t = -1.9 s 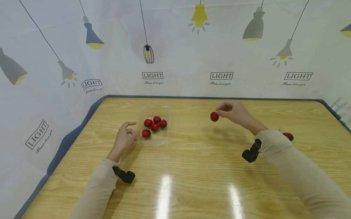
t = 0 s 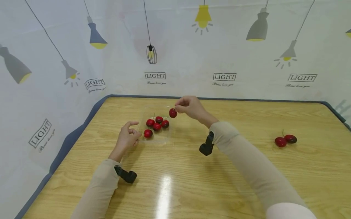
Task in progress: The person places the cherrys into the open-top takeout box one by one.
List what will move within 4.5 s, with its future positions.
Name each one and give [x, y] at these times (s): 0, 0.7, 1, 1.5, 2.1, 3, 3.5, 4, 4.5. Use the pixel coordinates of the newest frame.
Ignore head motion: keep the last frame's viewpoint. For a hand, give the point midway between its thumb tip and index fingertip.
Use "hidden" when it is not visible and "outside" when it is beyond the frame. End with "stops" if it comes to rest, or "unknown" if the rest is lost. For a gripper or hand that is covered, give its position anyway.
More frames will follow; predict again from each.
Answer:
red cherry: [173, 113] [165, 117] [162, 119] [154, 123] [148, 125] [148, 127] stops
right hand: [176, 107] [168, 110] [163, 113] [155, 116] [150, 118] [151, 119] [154, 114] [164, 110] [173, 111]

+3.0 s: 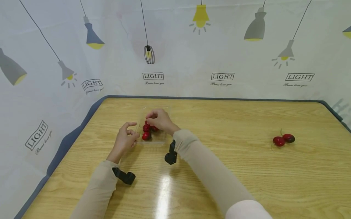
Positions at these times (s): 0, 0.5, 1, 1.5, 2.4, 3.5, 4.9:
right hand: [149, 119] [152, 115] [162, 111] [171, 112] [196, 116] [252, 123] [271, 140]

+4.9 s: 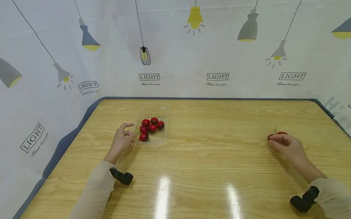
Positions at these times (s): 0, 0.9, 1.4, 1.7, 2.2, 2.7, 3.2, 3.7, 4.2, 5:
red cherry: [271, 137] [271, 137] [273, 138] [273, 138] [270, 138] [264, 142] [258, 144] [253, 138] [243, 134] [226, 131]
right hand: [265, 139] [263, 142] [262, 144] [263, 143] [262, 141] [260, 138] [257, 134] [252, 130] [241, 126] [225, 124]

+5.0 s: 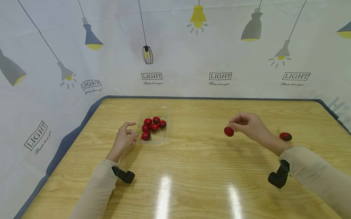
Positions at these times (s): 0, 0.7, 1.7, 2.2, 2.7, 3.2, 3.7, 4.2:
red cherry: [229, 131] [216, 115] [196, 118] [179, 117] [168, 114] [162, 130] [157, 128] [155, 130]
right hand: [227, 124] [215, 108] [194, 110] [178, 109] [167, 106] [161, 122] [156, 120] [153, 121]

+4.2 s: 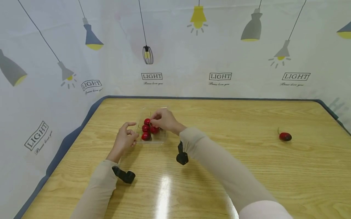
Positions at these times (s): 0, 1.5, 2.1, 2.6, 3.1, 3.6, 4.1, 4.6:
red cherry: [155, 130] [153, 131] [154, 139] stops
right hand: [153, 121] [153, 119] [154, 118] [163, 119] [181, 114] [203, 111] [229, 110] [251, 107]

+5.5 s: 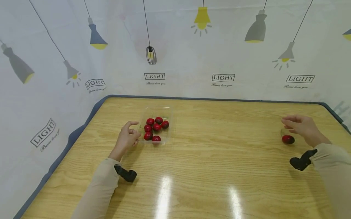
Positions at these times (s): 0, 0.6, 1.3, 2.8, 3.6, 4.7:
red cherry: [288, 139] [288, 139] [288, 139] [287, 140] [283, 137] [255, 123]
right hand: [276, 120] [276, 126] [274, 128] [273, 129] [272, 122] [252, 115]

